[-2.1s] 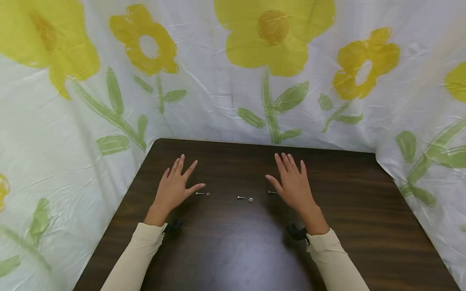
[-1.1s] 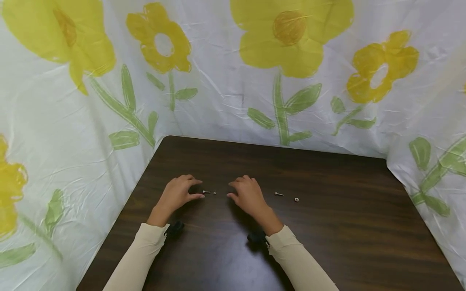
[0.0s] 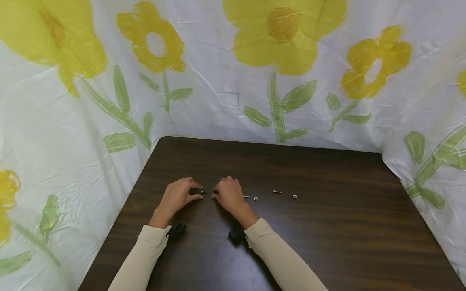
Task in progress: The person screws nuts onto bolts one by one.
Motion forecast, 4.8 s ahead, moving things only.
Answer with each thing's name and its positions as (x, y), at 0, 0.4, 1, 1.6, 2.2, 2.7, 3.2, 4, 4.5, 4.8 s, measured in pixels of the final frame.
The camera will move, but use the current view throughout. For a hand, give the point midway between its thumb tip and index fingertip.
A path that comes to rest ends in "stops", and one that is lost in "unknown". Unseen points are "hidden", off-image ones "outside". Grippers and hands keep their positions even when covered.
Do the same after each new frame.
small silver bolt: (205, 192) (205, 192) (205, 192) (204, 193) (212, 189) (223, 181) (241, 172) (252, 171) stops
small silver nut: (213, 192) (213, 192) hidden hidden (223, 189) (239, 180) (252, 173) (257, 172) stops
left hand: (199, 194) (200, 194) (200, 194) (199, 193) (206, 189) (217, 182) (233, 174) (244, 173) stops
right hand: (209, 193) (209, 193) (210, 195) (212, 193) (220, 189) (235, 180) (249, 173) (255, 173) (256, 174) (255, 177)

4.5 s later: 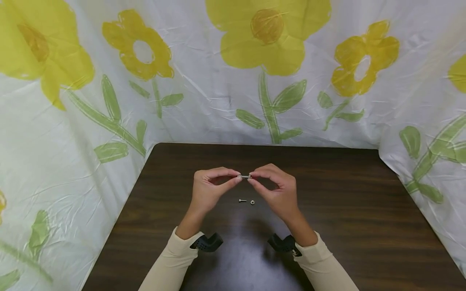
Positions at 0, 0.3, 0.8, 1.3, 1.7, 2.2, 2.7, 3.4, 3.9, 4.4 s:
small silver bolt: (245, 176) (245, 179) (246, 180) stops
small silver nut: (250, 177) (250, 179) (251, 180) (252, 179) (251, 181) (257, 183) (253, 180) stops
left hand: (237, 178) (237, 180) (239, 182) (239, 182) stops
right hand: (247, 179) (247, 182) (247, 182) (247, 182) (247, 184) (257, 187) (250, 183) stops

